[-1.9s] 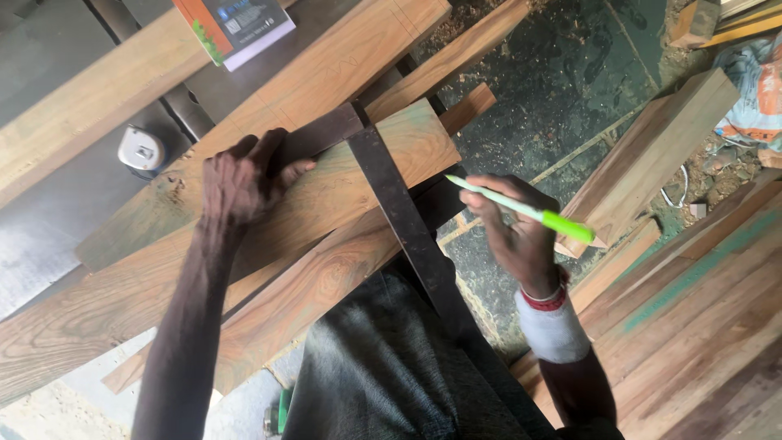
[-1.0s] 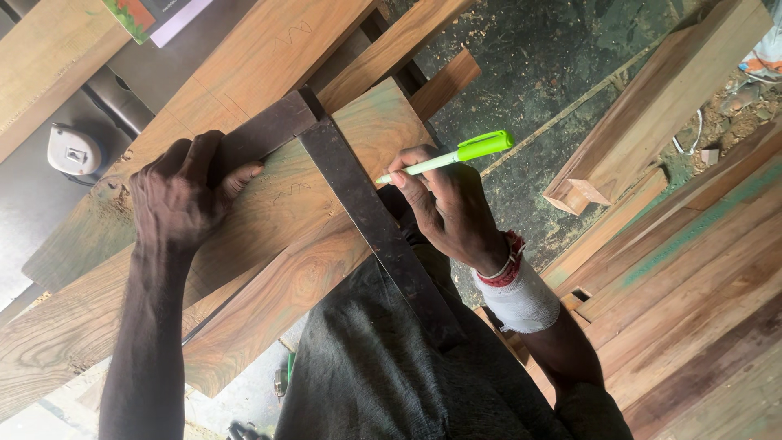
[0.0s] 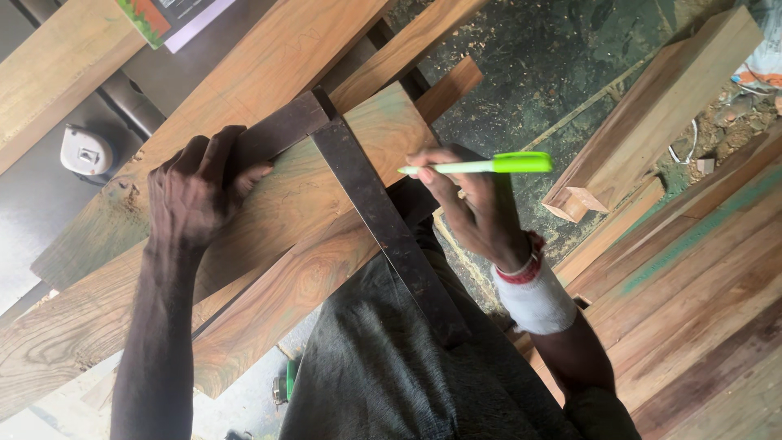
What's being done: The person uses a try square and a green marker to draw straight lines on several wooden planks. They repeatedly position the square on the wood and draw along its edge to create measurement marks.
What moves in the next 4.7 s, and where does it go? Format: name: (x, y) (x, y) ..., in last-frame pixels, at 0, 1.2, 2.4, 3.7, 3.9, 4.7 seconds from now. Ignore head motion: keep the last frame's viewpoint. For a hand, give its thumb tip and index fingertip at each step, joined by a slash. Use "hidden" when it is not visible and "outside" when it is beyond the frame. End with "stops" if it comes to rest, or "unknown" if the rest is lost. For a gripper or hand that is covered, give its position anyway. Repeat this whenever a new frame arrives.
dark metal try square: (351, 169) (355, 166) (382, 154) (387, 146) (385, 148) (389, 152)
green and white marker: (477, 166) (448, 164) (478, 146) (478, 147) (450, 128) (489, 253)
long green-stained wooden plank: (217, 247) (221, 247) (238, 237) (246, 227) (242, 232) (227, 243)
left hand: (268, 171)/(233, 133) (264, 171)/(236, 133) (301, 151)/(263, 112) (302, 149)/(272, 113) stops
right hand: (431, 175)/(418, 167) (411, 182)/(407, 177) (437, 143)/(418, 132) (448, 159)/(443, 164) (431, 156)/(431, 158) (471, 234)/(464, 223)

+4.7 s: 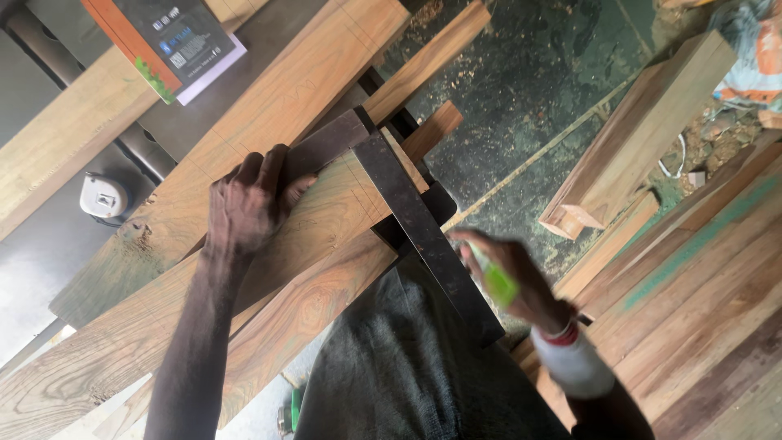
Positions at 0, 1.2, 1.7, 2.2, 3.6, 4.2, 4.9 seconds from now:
dark metal try square: (391, 181) (571, 130) (659, 137) (664, 136) (672, 165) (372, 177) (319, 201)
green and white marker: (489, 271) (556, 303) (597, 305) (600, 298) (598, 289) (448, 303) (455, 245)
long green-stained wooden plank: (244, 271) (255, 250) (184, 214) (220, 203) (225, 170) stops
short wide swirl-grained wooden plank: (299, 318) (299, 318) (299, 318) (299, 318) (257, 318) (232, 286) (245, 259)
left hand: (312, 180)/(283, 155) (223, 324)/(229, 274) (167, 246)/(167, 183) (263, 190)/(224, 125) (293, 336)/(267, 279) (201, 219)/(118, 183) (248, 204)/(217, 173)
right hand: (471, 254)/(463, 244) (510, 273)/(531, 268) (550, 269)/(568, 263) (554, 262)/(565, 259) (553, 262)/(567, 262) (406, 295)/(424, 285) (426, 220)/(412, 199)

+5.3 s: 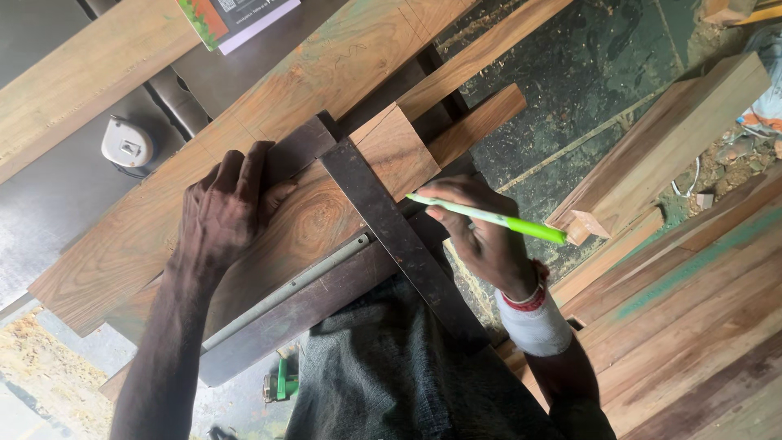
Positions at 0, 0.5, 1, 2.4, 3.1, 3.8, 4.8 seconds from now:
dark metal try square: (363, 186) (362, 186) (363, 188) (368, 185) (370, 186) (379, 187) (528, 174)
green and white marker: (486, 216) (461, 208) (451, 202) (475, 197) (384, 146) (489, 289) (526, 342)
short wide swirl-grained wooden plank: (279, 235) (278, 232) (276, 236) (280, 232) (281, 236) (289, 237) (298, 264)
left hand: (287, 186)/(261, 141) (290, 184)/(260, 152) (293, 186)/(263, 147) (298, 185)/(270, 145) (297, 187)/(274, 145) (300, 187)/(277, 143) (276, 291)/(279, 277)
right hand: (437, 208)/(425, 194) (415, 209)/(408, 197) (407, 208)/(405, 196) (424, 198)/(418, 184) (384, 180)/(395, 175) (463, 262)/(453, 239) (492, 307)/(517, 301)

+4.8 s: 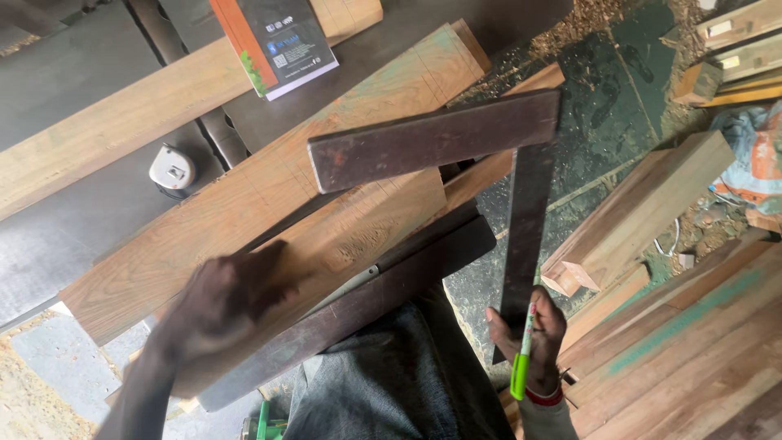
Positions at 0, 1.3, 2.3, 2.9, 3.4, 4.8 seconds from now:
dark metal try square: (529, 196) (363, 222) (389, 266) (392, 260) (392, 249) (383, 237)
green and white marker: (524, 350) (438, 235) (379, 205) (395, 220) (380, 173) (386, 194)
short wide swirl-grained wooden plank: (305, 269) (275, 233) (305, 268) (303, 265) (302, 258) (295, 238)
left hand: (288, 292)/(290, 280) (299, 254)/(280, 205) (313, 296)/(290, 263) (309, 295)/(291, 260) (309, 295)/(304, 244) (307, 277)/(294, 227)
right hand: (492, 317)/(516, 311) (425, 226)/(429, 215) (370, 207)/(369, 197) (387, 225)/(380, 207) (370, 176)/(369, 169) (375, 195)/(373, 183)

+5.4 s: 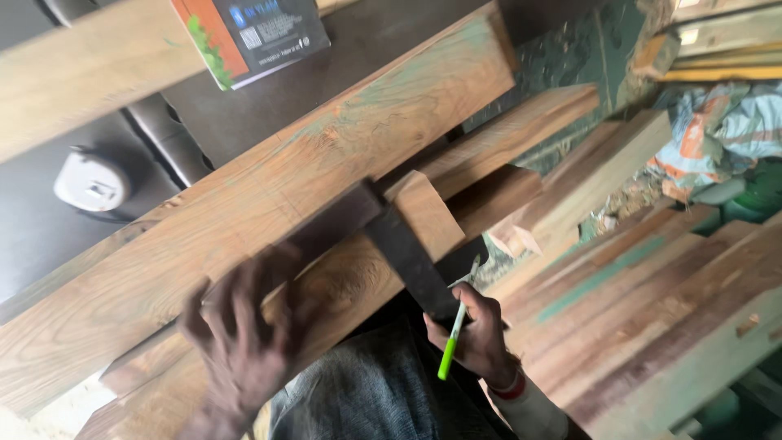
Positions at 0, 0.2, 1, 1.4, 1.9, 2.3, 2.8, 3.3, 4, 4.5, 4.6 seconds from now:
dark metal try square: (401, 247) (503, 212) (623, 269) (519, 260) (389, 278) (399, 276) (401, 283) (400, 283) (396, 277) (393, 283) (387, 294)
green and white marker: (456, 328) (502, 326) (575, 374) (520, 365) (448, 352) (484, 289) (432, 272) (433, 276) (456, 319) (449, 304) (449, 296)
short wide swirl-grained wooden plank: (293, 312) (294, 330) (279, 335) (319, 332) (300, 316) (312, 315) (315, 320) (315, 321) (309, 312) (310, 319) (308, 325)
left hand: (311, 298)/(287, 254) (329, 317)/(324, 268) (257, 386)/(269, 394) (329, 396)/(355, 412) (309, 280)/(278, 226) (317, 295)/(313, 235) (324, 303)/(306, 254) (324, 307)/(304, 250) (316, 294)/(299, 239) (319, 304)/(293, 249) (311, 320)/(284, 264)
right hand: (429, 319)/(447, 302) (473, 304)/(497, 309) (543, 347)/(559, 341) (490, 346)/(507, 344) (414, 352)/(436, 334) (480, 285)/(488, 269) (420, 273)/(416, 251) (418, 276)/(415, 252) (443, 318)/(436, 285) (434, 297)/(431, 273) (432, 293)/(428, 268)

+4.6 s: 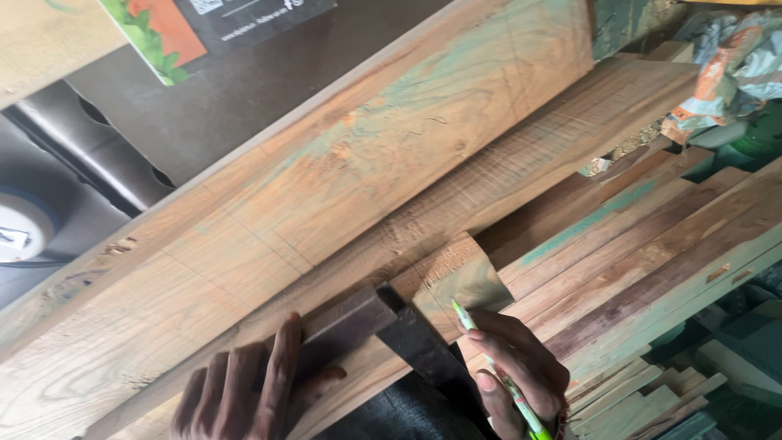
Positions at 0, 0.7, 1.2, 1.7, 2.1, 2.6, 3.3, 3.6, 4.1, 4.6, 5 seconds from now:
dark metal try square: (414, 342) (399, 369) (396, 360) (394, 359) (393, 358) (393, 350) (386, 364) (387, 362) (384, 360) (376, 345) (380, 322)
green and white marker: (503, 375) (492, 371) (439, 391) (433, 390) (477, 416) (468, 413) (433, 404) (429, 405) (428, 404) (458, 403) (452, 386)
short wide swirl-grained wooden plank: (320, 374) (334, 388) (331, 388) (329, 388) (323, 382) (318, 378) (325, 382) (325, 382) (324, 381) (316, 370) (320, 350)
left hand: (326, 377)/(286, 319) (321, 393)/(259, 358) (329, 384)/(274, 352) (327, 384)/(276, 349) (324, 382)/(271, 350) (321, 387)/(269, 338) (318, 392)/(270, 358) (320, 392)/(275, 354) (319, 391)/(272, 354) (311, 375)/(258, 345) (309, 370)/(248, 335)
right hand: (481, 368)/(473, 331) (475, 371)/(470, 336) (421, 385)/(415, 358) (409, 378)/(404, 353) (451, 402)/(437, 369) (442, 392)/(432, 359) (410, 392)/(403, 356) (407, 391)/(401, 358) (405, 389)/(397, 357) (403, 346)/(395, 322) (423, 371)/(437, 339)

